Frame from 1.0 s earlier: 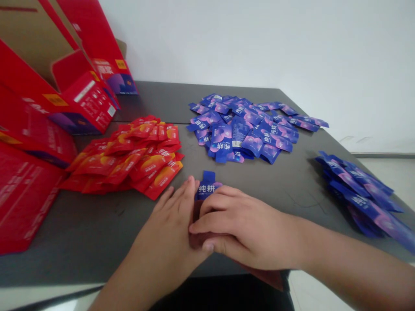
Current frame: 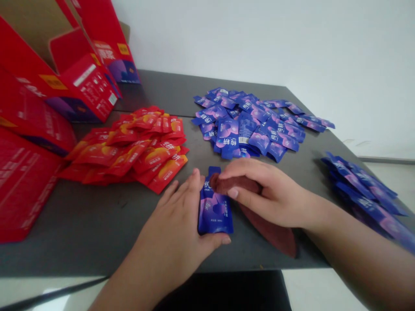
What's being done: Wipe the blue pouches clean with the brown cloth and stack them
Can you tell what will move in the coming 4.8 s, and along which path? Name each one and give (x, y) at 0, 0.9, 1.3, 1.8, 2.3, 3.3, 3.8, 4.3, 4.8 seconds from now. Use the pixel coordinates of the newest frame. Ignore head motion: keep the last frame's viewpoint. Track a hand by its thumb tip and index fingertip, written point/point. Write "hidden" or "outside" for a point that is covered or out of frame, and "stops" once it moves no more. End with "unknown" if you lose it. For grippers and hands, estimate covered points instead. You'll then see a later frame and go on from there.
brown cloth: (263, 220) (254, 225) (275, 257) (260, 236) (256, 211) (253, 217) (265, 255) (257, 236) (256, 217)
blue pouch: (215, 207) (216, 208) (212, 200) (214, 207) (217, 205) (216, 205) (212, 198) (213, 203) (217, 204)
left hand: (220, 234)/(202, 177) (222, 224)/(204, 176) (219, 228)/(202, 175) (220, 231)/(205, 176) (223, 231)/(205, 176) (226, 240)/(205, 177) (211, 226)/(207, 180) (215, 222)/(208, 178) (215, 214)/(210, 178)
right hand: (230, 194)/(217, 182) (218, 194)/(209, 196) (231, 228)/(216, 232) (220, 213)/(212, 217) (226, 186)/(216, 182) (222, 182)/(217, 181) (230, 233)/(216, 238) (222, 208)/(212, 210) (227, 184)/(221, 180)

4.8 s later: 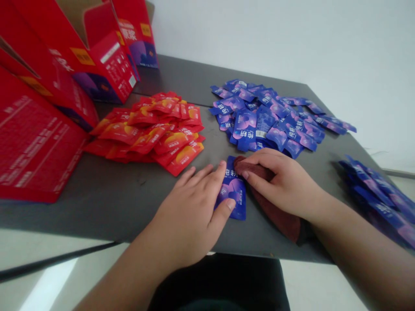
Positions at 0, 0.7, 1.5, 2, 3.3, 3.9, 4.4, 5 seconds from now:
brown cloth: (272, 207) (275, 234) (281, 217) (279, 227) (278, 238) (276, 210) (285, 243) (275, 211)
blue pouch: (232, 192) (230, 183) (231, 193) (230, 195) (227, 187) (232, 193) (228, 188) (234, 194)
left hand: (230, 201)/(227, 167) (227, 203)/(226, 164) (238, 221)/(224, 165) (239, 222)/(225, 167) (238, 220)/(226, 166) (239, 221)/(225, 166) (240, 227)/(224, 166) (244, 225)/(230, 175)
right hand: (244, 174)/(238, 170) (238, 207)/(227, 210) (247, 183)/(238, 176) (243, 195)/(234, 192) (232, 210)/(226, 214) (245, 176)/(238, 171) (237, 224)/(231, 225) (243, 173)/(244, 175)

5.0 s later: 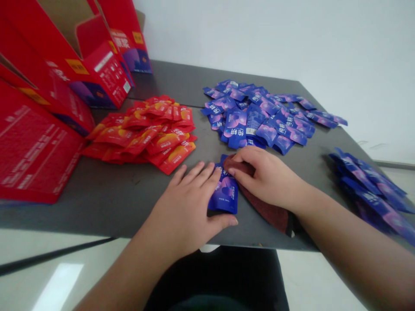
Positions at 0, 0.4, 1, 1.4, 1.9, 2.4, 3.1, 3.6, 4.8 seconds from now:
brown cloth: (263, 203) (266, 197) (267, 196) (267, 198) (267, 200) (269, 203) (278, 186) (279, 190) (292, 246)
blue pouch: (225, 189) (227, 188) (225, 190) (225, 190) (225, 190) (227, 184) (237, 207) (232, 201) (226, 192)
left hand: (235, 218)/(221, 172) (231, 214)/(231, 187) (236, 287)/(230, 279) (223, 296)/(217, 280) (238, 284)/(227, 273) (267, 231)/(242, 210) (242, 225)/(247, 192) (257, 241)/(230, 168) (230, 226)/(221, 174)
right hand: (233, 169)/(234, 170) (238, 162)/(239, 162) (238, 163)/(241, 163) (237, 164)/(241, 165) (237, 166)/(239, 165) (237, 165)/(236, 164) (266, 140)/(268, 141) (263, 149)/(268, 131) (245, 228)/(238, 229)

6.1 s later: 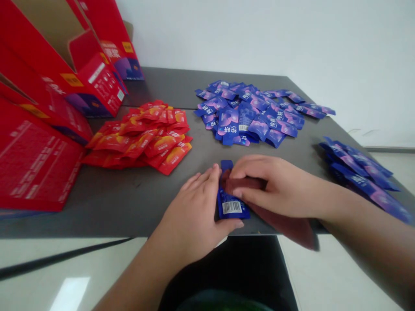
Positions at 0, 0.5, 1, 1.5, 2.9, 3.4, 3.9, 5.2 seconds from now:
brown cloth: (278, 218) (277, 247) (273, 234) (266, 212) (275, 249) (268, 221) (274, 250) (272, 196)
blue pouch: (231, 195) (229, 186) (227, 193) (232, 194) (229, 190) (232, 197) (231, 190) (231, 193)
left hand: (238, 222)/(219, 168) (245, 248)/(219, 170) (244, 231)/(221, 170) (240, 221)/(221, 169) (245, 240)/(225, 170) (248, 243)/(225, 169) (243, 234)/(224, 171) (244, 245)/(245, 223)
right hand: (235, 191)/(231, 193) (231, 226)/(228, 228) (227, 208)/(224, 208) (230, 182)/(228, 182) (241, 217)/(231, 223) (231, 190)/(223, 194) (245, 222)/(236, 230) (252, 156)/(247, 152)

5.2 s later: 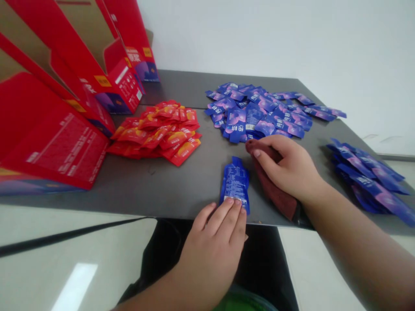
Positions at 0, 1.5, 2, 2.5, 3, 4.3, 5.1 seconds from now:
brown cloth: (274, 188) (281, 239) (269, 195) (280, 154) (277, 178) (265, 167) (261, 149)
blue pouch: (235, 186) (236, 179) (241, 189) (248, 185) (384, 149) hidden hidden
blue pouch: hidden hidden hidden hidden hidden (271, 120) (234, 154)
left hand: (245, 232)/(247, 213) (247, 217)/(230, 165) (254, 229)/(250, 192) (225, 191)/(235, 182) (286, 204)/(283, 176) (276, 180)/(262, 153) (243, 139)/(236, 143)
right hand: (256, 152)/(251, 148) (241, 206)/(234, 210) (241, 161)/(237, 162) (289, 180)/(264, 157) (376, 146)/(372, 145) (273, 120)/(264, 111) unknown

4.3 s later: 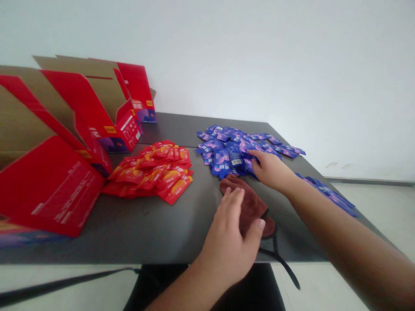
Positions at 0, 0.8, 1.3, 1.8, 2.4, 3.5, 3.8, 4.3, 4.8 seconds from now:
brown cloth: (246, 206) (244, 186) (244, 186) (244, 186) (244, 186) (244, 186) (244, 186) (268, 221) (261, 228)
blue pouch: (250, 161) (222, 189) (225, 188) (227, 186) (211, 188) (209, 184) (214, 185) (219, 186) (213, 191)
blue pouch: hidden hidden (213, 128) (216, 108) (233, 166) (215, 180) (220, 179) (223, 185) (214, 184)
blue pouch: hidden hidden hidden hidden hidden (238, 154) (229, 168) (234, 208) (239, 212)
left hand: (256, 216)/(244, 192) (229, 177)/(223, 178) unknown

